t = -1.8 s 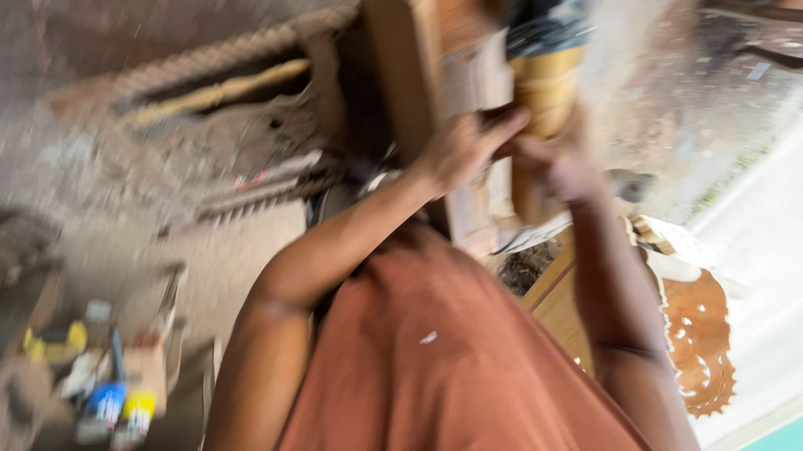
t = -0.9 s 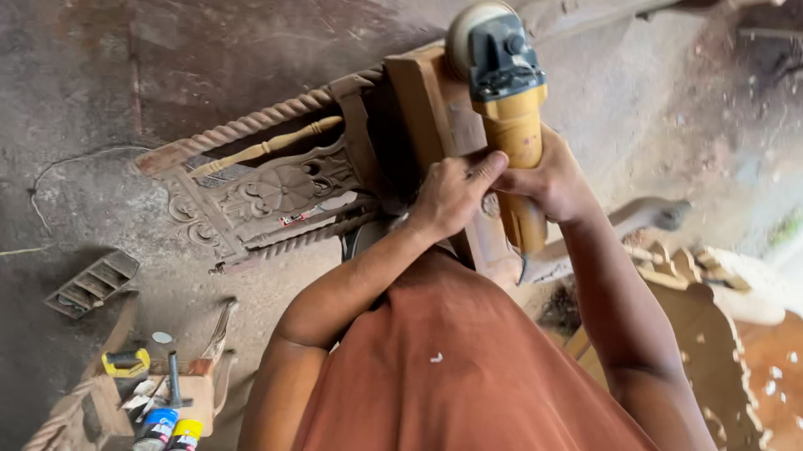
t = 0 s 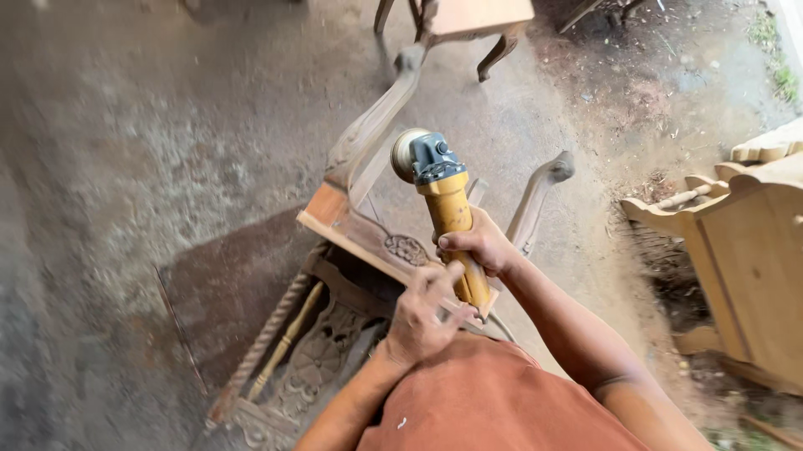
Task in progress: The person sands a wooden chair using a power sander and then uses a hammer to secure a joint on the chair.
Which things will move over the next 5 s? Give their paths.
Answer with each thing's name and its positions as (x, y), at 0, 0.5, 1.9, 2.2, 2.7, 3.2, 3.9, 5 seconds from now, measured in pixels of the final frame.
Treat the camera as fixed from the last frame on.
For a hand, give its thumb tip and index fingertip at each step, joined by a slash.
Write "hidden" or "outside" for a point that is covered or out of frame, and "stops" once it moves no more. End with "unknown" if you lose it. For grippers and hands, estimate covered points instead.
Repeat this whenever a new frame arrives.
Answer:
yellow angle grinder sander: (449, 210) (490, 217) (596, 264) (612, 278) (593, 273) (572, 241) (444, 205) (361, 234)
carved wooden chair with twisted posts: (364, 269) (364, 269) (327, 272) (338, 268) (318, 294) (336, 288) stops
left hand: (469, 307)/(455, 264) (487, 315)/(506, 291) (389, 298)/(379, 272) (390, 253)/(379, 225) (363, 274)/(350, 247) (463, 316)/(463, 280) (475, 306)/(472, 269) (363, 261)/(397, 248)
right hand: (440, 246)/(436, 226) (473, 241)/(470, 228) (583, 270)/(569, 265) (600, 279)/(587, 274) (581, 276)/(568, 273) (554, 262)/(546, 247) (446, 243)/(435, 229) (364, 275)/(354, 249)

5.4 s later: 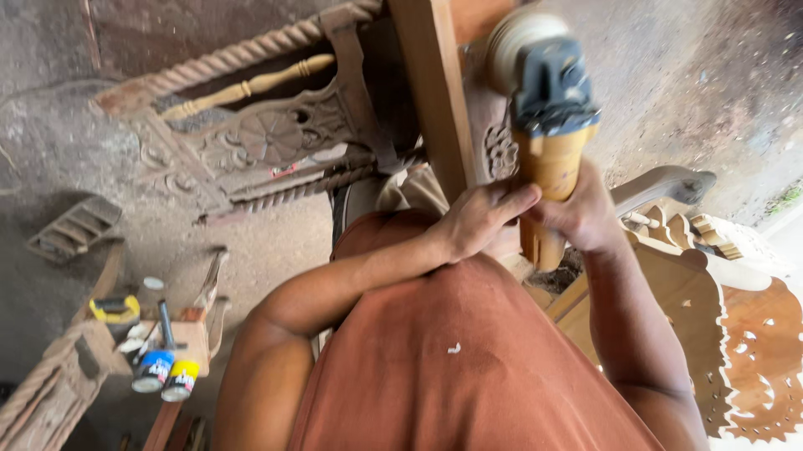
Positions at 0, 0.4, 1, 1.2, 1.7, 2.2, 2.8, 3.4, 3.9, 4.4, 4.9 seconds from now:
yellow angle grinder sander: (551, 148) (541, 133) (561, 135) (542, 136) (560, 138) (553, 126) (554, 125) (528, 131) (567, 128) (533, 119) (566, 109)
left hand: (530, 189)/(539, 189) (527, 170)/(539, 176) (541, 169)/(553, 184) (527, 172)/(541, 189) (542, 172)/(555, 184) (533, 156)/(549, 165) (533, 160)/(551, 172) (513, 165)/(530, 175) (544, 161)/(556, 168) (513, 157)/(533, 169) (531, 142)/(558, 164)
right hand: (520, 205)/(522, 160) (511, 189)/(519, 143) (523, 186)/(534, 144) (512, 191)/(518, 147) (526, 192)/(535, 154) (518, 180)/(529, 133) (517, 181)/(530, 135) (501, 186)/(512, 134) (523, 179)/(540, 139) (497, 178)/(509, 133) (515, 160)/(540, 120)

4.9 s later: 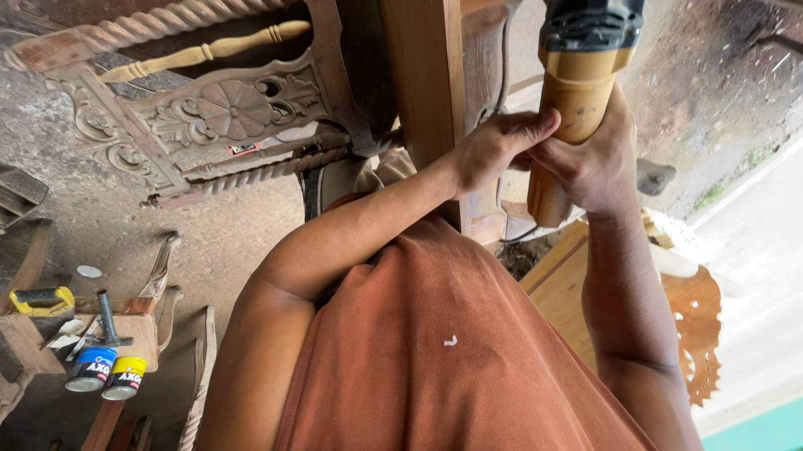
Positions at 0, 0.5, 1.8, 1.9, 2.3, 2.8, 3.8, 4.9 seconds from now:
yellow angle grinder sander: (580, 85) (541, 90) (567, 85) (572, 79) (552, 75) (560, 75) (552, 66) (540, 120)
left hand: (544, 117)/(561, 145) (524, 127)/(513, 169) (547, 116)/(535, 159) (544, 111)/(548, 148) (534, 116)/(509, 163) (538, 111)/(523, 161) (533, 104)/(513, 154) (522, 156)/(523, 165)
right hand: (526, 136)/(551, 97) (505, 152)/(511, 109) (518, 137)/(536, 100) (518, 132)/(543, 95) (513, 141)/(519, 94) (515, 137)/(529, 91) (515, 130)/(522, 81) (509, 175)/(519, 130)

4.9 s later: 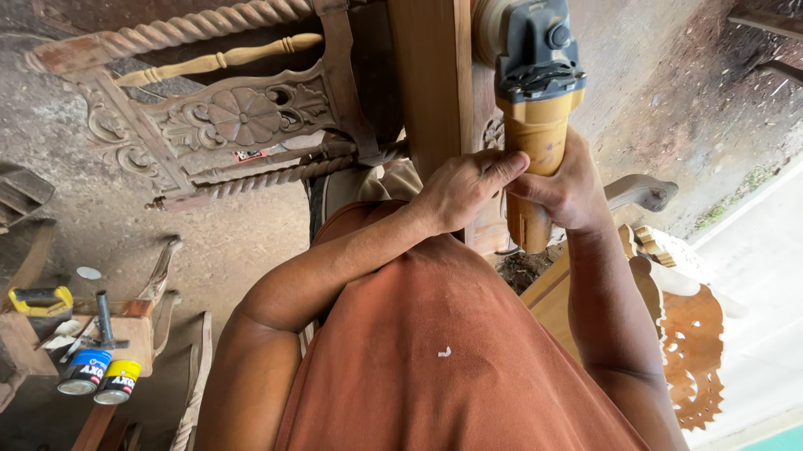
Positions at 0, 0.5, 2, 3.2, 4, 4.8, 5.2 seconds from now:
yellow angle grinder sander: (537, 121) (564, 113) (574, 105) (543, 104) (569, 102) (545, 109) (554, 106)
left hand: (520, 157)/(520, 167) (541, 147)/(545, 165) (546, 141)/(554, 152) (527, 147)/(521, 160) (545, 138)/(543, 148) (527, 149)/(521, 160) (534, 149)/(529, 153)
right hand: (507, 176)/(516, 132) (523, 164)/(539, 121) (525, 155)/(544, 110) (513, 165)/(520, 121) (524, 155)/(539, 117) (510, 166)/(515, 125) (517, 165)/(525, 124)

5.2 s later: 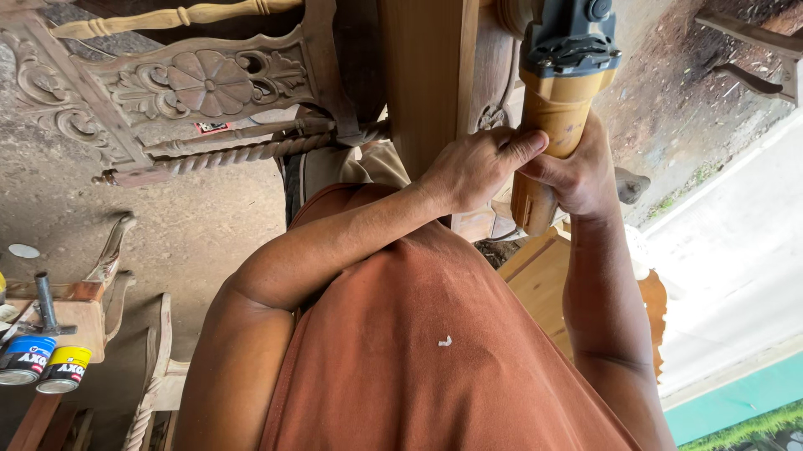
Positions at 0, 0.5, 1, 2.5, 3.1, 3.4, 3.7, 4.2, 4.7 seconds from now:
yellow angle grinder sander: (561, 99) (582, 99) (564, 96) (555, 98) (592, 92) (568, 96) (552, 100) (578, 91) (584, 88)
left hand: (539, 143)/(527, 145) (557, 134)/(550, 140) (542, 141)/(532, 152) (533, 137)/(527, 143) (564, 130)/(560, 138) (544, 139)/(533, 143) (534, 148)/(527, 143) (553, 125)/(542, 138) (555, 133)/(537, 145)
right hand: (523, 158)/(531, 116) (537, 150)/(555, 111) (528, 155)/(537, 113) (514, 155)/(526, 112) (541, 140)/(567, 100) (530, 154)/(540, 108) (519, 158)/(525, 113) (533, 140)/(550, 102) (534, 144)/(547, 109)

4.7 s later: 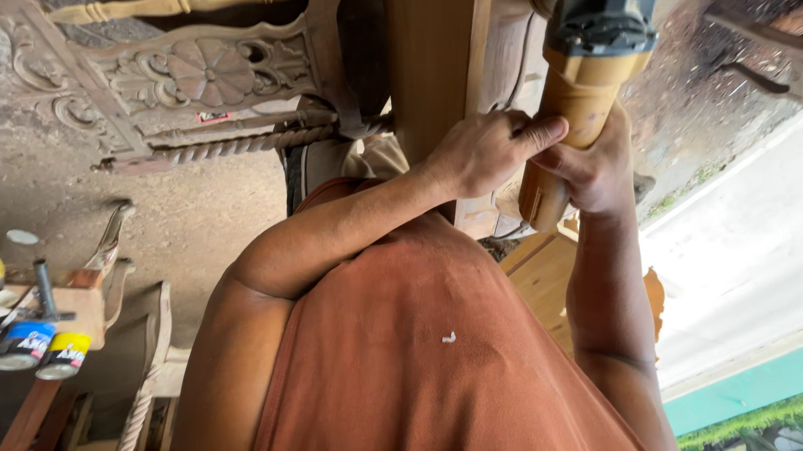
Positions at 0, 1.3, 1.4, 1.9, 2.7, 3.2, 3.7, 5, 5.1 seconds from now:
yellow angle grinder sander: (583, 85) (580, 78) (566, 75) (584, 75) (582, 84) (572, 83) (566, 78) (617, 251) (604, 265)
carved wooden chair with twisted posts: (408, 73) (408, 73) (408, 73) (408, 73) (408, 73) (408, 73) (408, 73) (471, 87) (453, 87)
left hand: (553, 131)/(536, 143) (555, 122)/(531, 143) (546, 122)/(516, 153) (557, 113)/(543, 133) (559, 126)/(539, 147) (547, 130)/(528, 145) (543, 117)/(523, 147) (478, 123)/(504, 82) (455, 144)/(482, 91)
right hand: (533, 142)/(546, 107) (533, 137)/(548, 98) (526, 138)/(537, 96) (532, 132)/(553, 93) (540, 144)/(554, 104) (529, 143)/(540, 101) (523, 135)/(539, 90) (606, 257)/(606, 234) (597, 266)/(594, 245)

